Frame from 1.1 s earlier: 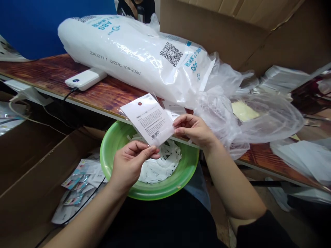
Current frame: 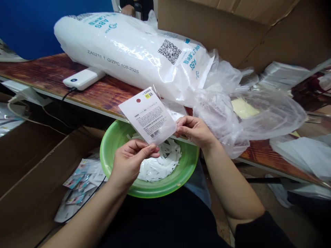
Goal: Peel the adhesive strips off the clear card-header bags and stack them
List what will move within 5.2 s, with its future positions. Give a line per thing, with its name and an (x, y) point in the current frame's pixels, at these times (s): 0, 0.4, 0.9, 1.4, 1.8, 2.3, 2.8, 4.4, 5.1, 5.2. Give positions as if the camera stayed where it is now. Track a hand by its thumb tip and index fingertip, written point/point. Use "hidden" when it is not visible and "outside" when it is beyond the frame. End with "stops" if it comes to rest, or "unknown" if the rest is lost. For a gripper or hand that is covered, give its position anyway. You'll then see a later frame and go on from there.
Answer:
clear bag with printed header card: (148, 117) (149, 118) (150, 118) (151, 120) (150, 126) (151, 124) (149, 128) outside (176, 199) (177, 199)
left hand: (156, 146)/(150, 148) (156, 147)/(150, 149) (157, 147)/(152, 149) (159, 149)/(154, 152) (158, 150)/(150, 153) (157, 151)/(149, 155) (157, 165)/(154, 159) (182, 228)/(178, 231) (186, 196)/(189, 182) (186, 194)/(189, 180)
right hand: (178, 130)/(180, 128) (179, 132)/(185, 123) (178, 127)/(181, 127) (179, 126)/(184, 127) (175, 126)/(181, 126) (170, 141)/(173, 123) (162, 159)/(153, 149) unknown

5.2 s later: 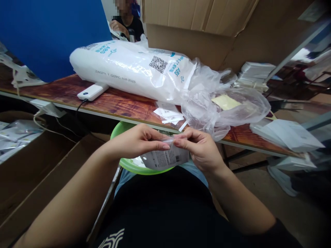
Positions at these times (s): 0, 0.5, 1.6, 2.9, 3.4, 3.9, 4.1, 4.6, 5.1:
small translucent white plastic piece: hidden hidden hidden hidden hidden hidden (147, 143) (146, 132) (147, 116)
left hand: (169, 148)/(173, 146) (168, 149)/(167, 150) (160, 135)/(160, 135) (141, 114)/(136, 108) (134, 116)/(137, 112) (138, 114)/(138, 112) (141, 114)/(138, 114) (141, 114)/(141, 116) (142, 116)/(143, 113)
right hand: (175, 143)/(179, 140) (166, 141)/(169, 142) (174, 107)/(171, 107) (146, 112)/(147, 113) (157, 147)/(156, 143) (152, 136)/(153, 134) (151, 146)/(150, 142) (150, 136)/(149, 134) (148, 120)/(149, 120)

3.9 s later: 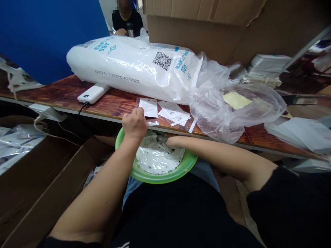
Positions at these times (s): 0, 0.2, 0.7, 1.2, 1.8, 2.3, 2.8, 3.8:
small translucent white plastic piece: hidden (155, 147) (154, 138) (154, 119) hidden hidden hidden hidden
left hand: (143, 117)/(144, 115) (147, 117)/(143, 117) (148, 117)/(147, 118) (148, 119)/(149, 115) (150, 119)/(149, 119) (150, 121)/(150, 119) (148, 121)/(149, 120) (146, 119)/(147, 122)
right hand: (159, 140)/(160, 137) (159, 150)/(158, 146) (160, 142)/(157, 139) (156, 124)/(156, 123) (162, 164)/(153, 151) (158, 125)/(155, 123) (154, 119)/(149, 117) (157, 121)/(154, 115)

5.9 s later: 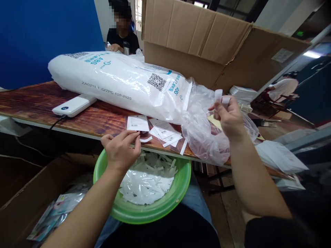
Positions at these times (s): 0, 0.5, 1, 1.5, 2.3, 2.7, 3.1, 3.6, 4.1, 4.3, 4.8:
clear bag with printed header card: (138, 125) (134, 125) (136, 125) (136, 124) (135, 127) (138, 128) (138, 127) (139, 126) (139, 132) (139, 131) (155, 174)
bunch of translucent white plastic pieces: (221, 99) (161, 138) (140, 131) (136, 130) hidden hidden hidden hidden hidden hidden hidden
left hand: (139, 138)/(140, 134) (131, 134)/(123, 126) (136, 137)/(132, 129) (134, 138)/(130, 128) (132, 139)/(134, 127) (141, 141)/(137, 130) (140, 139)/(141, 132) (138, 137)/(141, 132) (123, 149)/(134, 141) (124, 145)/(133, 140) (139, 149)/(135, 149)
right hand: (215, 105)/(215, 103) (153, 145)/(159, 141) (142, 135)/(147, 128) (137, 136)/(141, 133) (139, 141)/(137, 125) (146, 140)/(141, 127) (147, 137)/(141, 129) (146, 136)/(141, 130) (153, 144)/(147, 141) (151, 145)/(144, 143) (176, 155)/(174, 155)

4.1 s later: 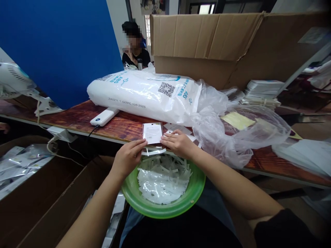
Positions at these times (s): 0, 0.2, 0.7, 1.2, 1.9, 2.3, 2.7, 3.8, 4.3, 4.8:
clear bag with printed header card: (153, 134) (152, 134) (167, 170) (180, 189) (187, 216) (186, 212) (184, 206) (191, 162) (206, 168) (208, 168)
left hand: (140, 150)/(149, 142) (141, 146)/(148, 142) (151, 148)/(149, 148) (165, 158)/(163, 160) (175, 246)/(173, 247) (170, 245)/(169, 246) (175, 238)/(169, 239) (180, 210)/(167, 211) (190, 203)/(180, 205) (196, 202)/(179, 206)
right hand: (165, 145)/(160, 143) (164, 146)/(158, 145) (183, 153)/(182, 154) (192, 159)/(193, 160) (210, 238)/(212, 238) (207, 231)/(210, 232) (206, 227)/(208, 228) (235, 222)/(241, 229) (236, 203)/(240, 206) (237, 198)/(245, 200)

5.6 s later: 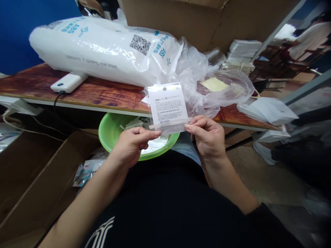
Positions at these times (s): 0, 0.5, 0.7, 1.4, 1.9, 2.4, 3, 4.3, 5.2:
clear bag with printed header card: (168, 107) (164, 113) (163, 116) (163, 117) (161, 119) (158, 116) (158, 109) (146, 110) (110, 92)
left hand: (161, 133)/(142, 143) (161, 138)/(156, 139) (160, 138)/(159, 136) (160, 138)/(157, 139) (160, 137)/(154, 140) (159, 136)/(151, 139) (152, 136)/(153, 135) (148, 133)/(144, 133) (122, 127)/(115, 130)
right hand: (187, 127)/(194, 130) (184, 126)/(192, 128) (183, 127)/(190, 128) (182, 126)/(188, 128) (178, 126)/(182, 126) (173, 130)/(175, 119) (154, 136)/(154, 137) (163, 138)/(162, 139) (156, 118)/(159, 102)

